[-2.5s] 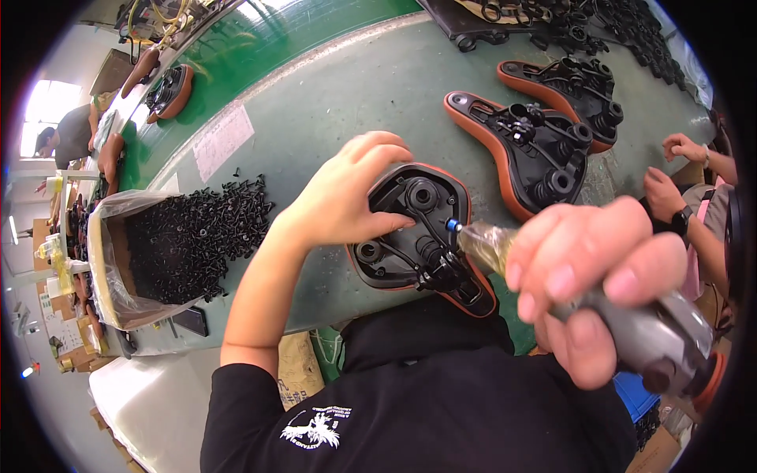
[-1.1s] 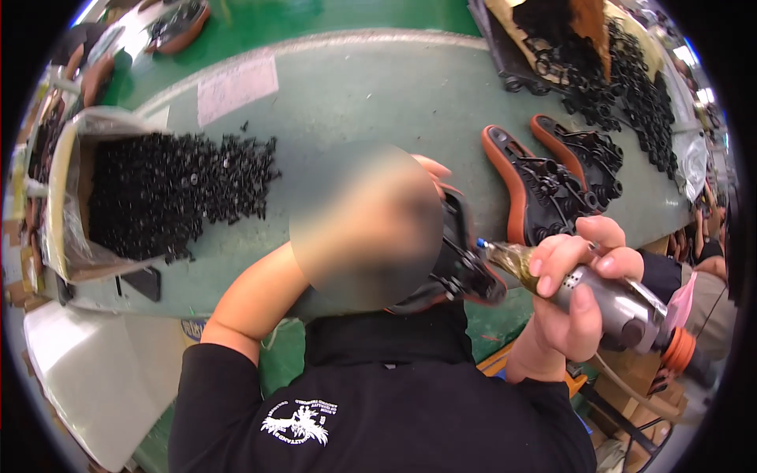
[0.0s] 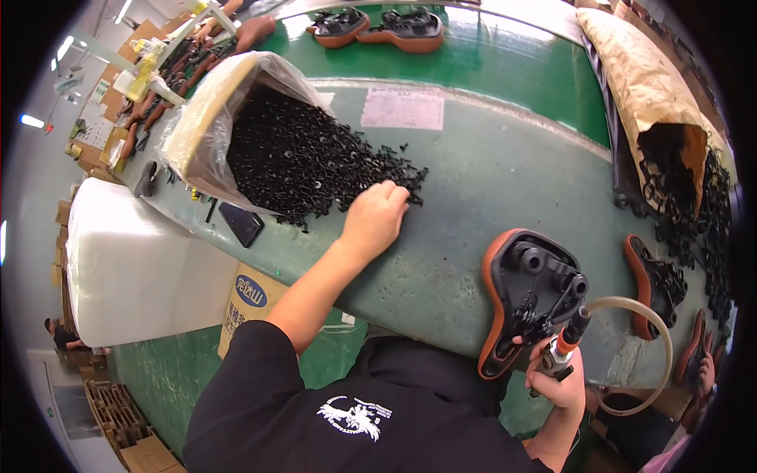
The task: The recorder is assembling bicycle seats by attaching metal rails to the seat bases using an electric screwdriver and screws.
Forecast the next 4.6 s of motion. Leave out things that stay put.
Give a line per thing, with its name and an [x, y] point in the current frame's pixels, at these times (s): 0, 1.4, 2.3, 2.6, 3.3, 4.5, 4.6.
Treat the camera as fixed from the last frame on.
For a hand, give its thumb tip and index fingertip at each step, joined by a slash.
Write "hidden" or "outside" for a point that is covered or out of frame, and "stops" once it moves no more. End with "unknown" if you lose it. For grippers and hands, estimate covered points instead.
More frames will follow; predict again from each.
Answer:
grey power screwdriver with orange collar: [558, 352] [600, 415] [592, 367] [577, 384] [579, 337] [590, 369] [595, 371]
small black screw: hidden [500, 337] [511, 306] [502, 337] [511, 271] hidden hidden
left hand: [405, 209]/[401, 201] [502, 346]/[514, 336] [506, 337]/[528, 276] [492, 347]/[507, 335] [507, 282]/[522, 255] [428, 256]/[422, 236] [395, 233]/[386, 223]
right hand: [534, 373]/[537, 355] [564, 449]/[607, 426] [607, 401]/[641, 373] [581, 414]/[623, 382] [572, 329]/[607, 312] [579, 384]/[615, 369] [582, 384]/[616, 371]

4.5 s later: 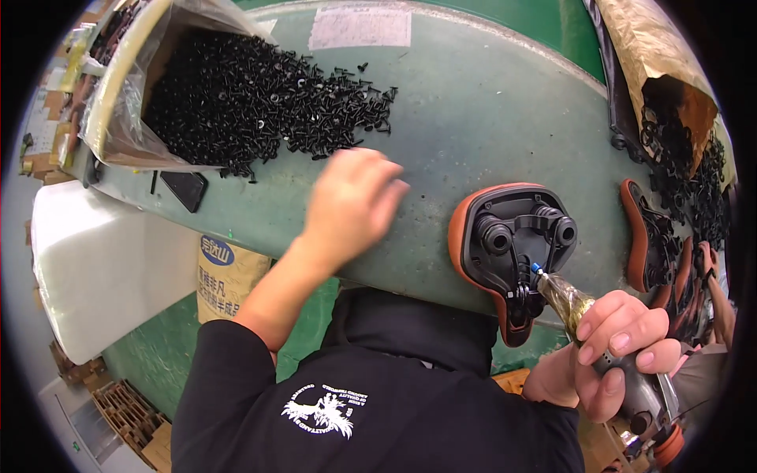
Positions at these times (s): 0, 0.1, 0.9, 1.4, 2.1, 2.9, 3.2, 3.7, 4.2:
grey power screwdriver with orange collar: [613, 361] [616, 361] [635, 400] [633, 402] [654, 382] [624, 315] [652, 365] [645, 259] [576, 298]
brown bicycle saddle with black base: [515, 248] [515, 248] [515, 248] [515, 248] [519, 268] [499, 282] [533, 266] outside outside
brown bicycle saddle with black base: [648, 240] [648, 240] [648, 240] [648, 240] [648, 240] [648, 240] [648, 240] [648, 240] [557, 233]
small black screw: hidden hidden [536, 311] [549, 309] [633, 293] hidden hidden hidden hidden
left hand: [403, 194]/[395, 171] [359, 168]/[348, 157] [528, 318]/[549, 312] [548, 309]/[554, 311] [512, 242]/[540, 225] [520, 262]/[531, 237] [512, 222]/[530, 200] [397, 86]/[387, 82] [368, 131]/[362, 128]
right hand: [600, 377]/[639, 365] [602, 375]/[637, 363] [615, 439]/[648, 421] [607, 437]/[640, 423] [632, 372]/[667, 363] [582, 280]/[609, 275] [641, 348]/[662, 332] [648, 243]/[652, 238] [548, 314]/[554, 291]

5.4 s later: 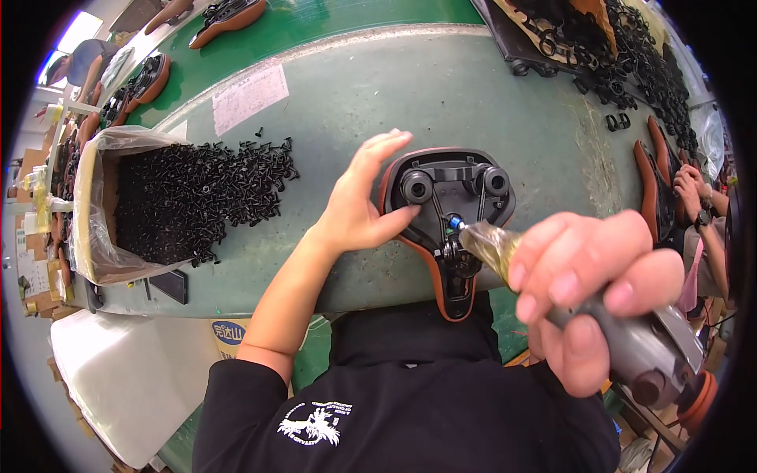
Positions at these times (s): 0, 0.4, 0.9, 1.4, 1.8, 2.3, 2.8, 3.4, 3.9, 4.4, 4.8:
grey power screwdriver with orange collar: [597, 319] [506, 239] [434, 240] [429, 202] [492, 309] [599, 322] [618, 329] [631, 286] [581, 216] [520, 186] [543, 197]
brown bicycle saddle with black base: [447, 213] [453, 214] [460, 223] [456, 225] [440, 226] [433, 228] [433, 228] [433, 228] [438, 238] stops
small black screw: [446, 218] [368, 183] [366, 192] hidden hidden hidden hidden hidden hidden hidden hidden
small black screw: hidden hidden hidden hidden hidden hidden [465, 287] [518, 208] [447, 176] hidden hidden
left hand: [407, 200]/[406, 145] [420, 204]/[419, 165] [430, 207]/[423, 172] [433, 202]/[417, 176] [418, 263]/[394, 227] [319, 175]/[314, 174] [460, 291]/[476, 278] [447, 228]/[450, 156] [438, 213]/[443, 183] [449, 209]/[451, 182] [445, 209]/[454, 180]
right hand: [567, 334]/[622, 299] [465, 239]/[500, 198] [426, 242]/[453, 205] [404, 192]/[431, 179] [474, 335]/[519, 308] [581, 338]/[629, 312] [608, 388]/[652, 346] [623, 344]/[665, 303] [544, 214]/[567, 170] [470, 184]/[494, 158] [517, 204]/[525, 134]

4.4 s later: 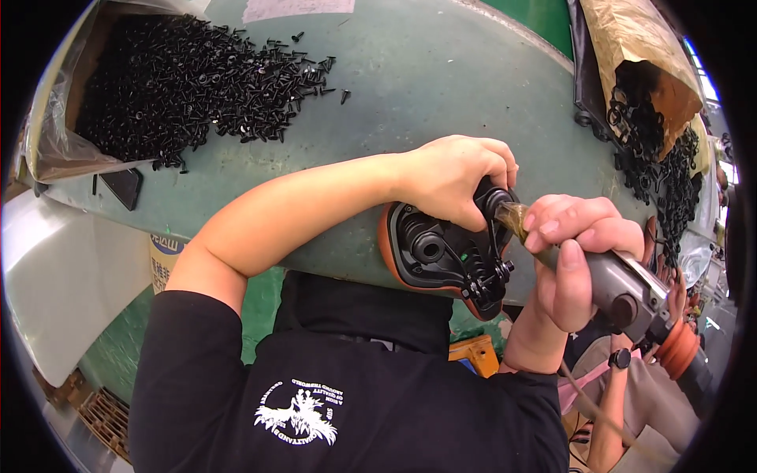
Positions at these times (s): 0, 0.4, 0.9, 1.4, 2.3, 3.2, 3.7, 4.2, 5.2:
grey power screwdriver with orange collar: [603, 278] [615, 299] [583, 280] [588, 267] [551, 235] [531, 215] [574, 263] [504, 263] [573, 450]
brown bicycle saddle with black base: [450, 246] [456, 242] [455, 59] outside stops
brown bicycle saddle with black base: hidden hidden hidden hidden hidden [607, 225] [593, 218] [518, 238] [500, 239]
left hand: [476, 218]/[491, 193] [470, 214]/[493, 192] [418, 20]/[411, 2] [303, 96]/[292, 72] [328, 53]/[302, 28] [265, 61]/[256, 47] [305, 127]/[311, 116] [311, 108]/[304, 106] [425, 297]/[448, 295]
right hand: [562, 244]/[595, 239] [588, 285]/[636, 249] [568, 254]/[585, 249] [568, 242]/[587, 234] [514, 206]/[539, 194] [485, 197]/[524, 184] [551, 245]/[567, 244] [473, 297]/[478, 276] [525, 469]/[593, 449]

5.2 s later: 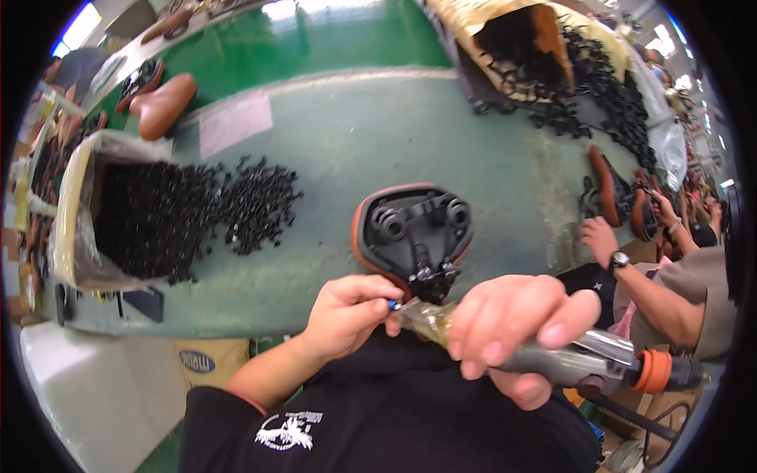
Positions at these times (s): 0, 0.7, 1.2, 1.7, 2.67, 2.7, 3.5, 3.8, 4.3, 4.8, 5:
grey power screwdriver with orange collar: [538, 352] [563, 299] [598, 294] [608, 303] [462, 257] [456, 254] [406, 225] [409, 217] [559, 289] [577, 294] [578, 292]
brown bicycle saddle with black base: [414, 236] [422, 241] [418, 259] [416, 261] [421, 248] [419, 247] [413, 258] [409, 254] [401, 256] stops
small black screw: [384, 303] [450, 235] [511, 225] [511, 241] [359, 230] [355, 230] hidden hidden hidden hidden hidden
left hand: [380, 305]/[395, 296] [400, 237]/[386, 206] [467, 241]/[453, 209] [466, 250]/[458, 205] [390, 240]/[386, 204] [392, 240]/[389, 206] [398, 246]/[384, 213] [392, 241]/[377, 209] [370, 278]/[356, 251] [285, 231]/[278, 225] [292, 227]/[286, 222]
right hand: [505, 396]/[555, 337] [557, 331]/[584, 291] [618, 317]/[647, 290] [608, 314]/[627, 292] [480, 264]/[479, 206] [477, 262]/[474, 203] [392, 212]/[399, 181] [374, 218]/[378, 183] [492, 281]/[519, 257] [518, 280]/[544, 261] [520, 284]/[548, 265]

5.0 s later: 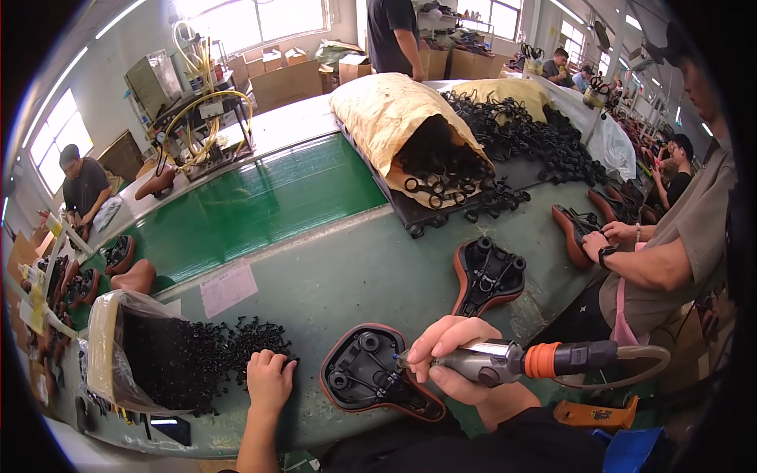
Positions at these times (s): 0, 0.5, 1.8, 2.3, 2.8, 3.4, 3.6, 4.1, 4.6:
grey power screwdriver with orange collar: [479, 361] [474, 362] [490, 373] [476, 363] [437, 336] [382, 351] [383, 329] [507, 311] [453, 325]
brown bicycle saddle with black base: [373, 372] [373, 372] [373, 372] [374, 372] [373, 368] [367, 383] [373, 381] [248, 253] [206, 210]
brown bicycle saddle with black base: [487, 276] [487, 276] [487, 276] [487, 276] [487, 276] [487, 276] [487, 276] [487, 276] [437, 291]
small black screw: hidden hidden [377, 387] [388, 346] [357, 330] hidden hidden hidden hidden
left hand: [289, 365]/[283, 362] [293, 353]/[287, 343] [376, 388]/[387, 384] [361, 361]/[370, 328] [373, 356]/[376, 331] [376, 360]/[382, 336] [379, 357]/[387, 326] [223, 264]/[216, 260] [311, 362]/[307, 354]
right hand: [429, 370]/[436, 353] [421, 371]/[428, 352] [459, 411]/[467, 374] [467, 382]/[474, 347] [399, 347]/[409, 320] [347, 350]/[350, 343] [351, 339]/[348, 319] [483, 312]/[489, 303] [430, 339]/[434, 330]

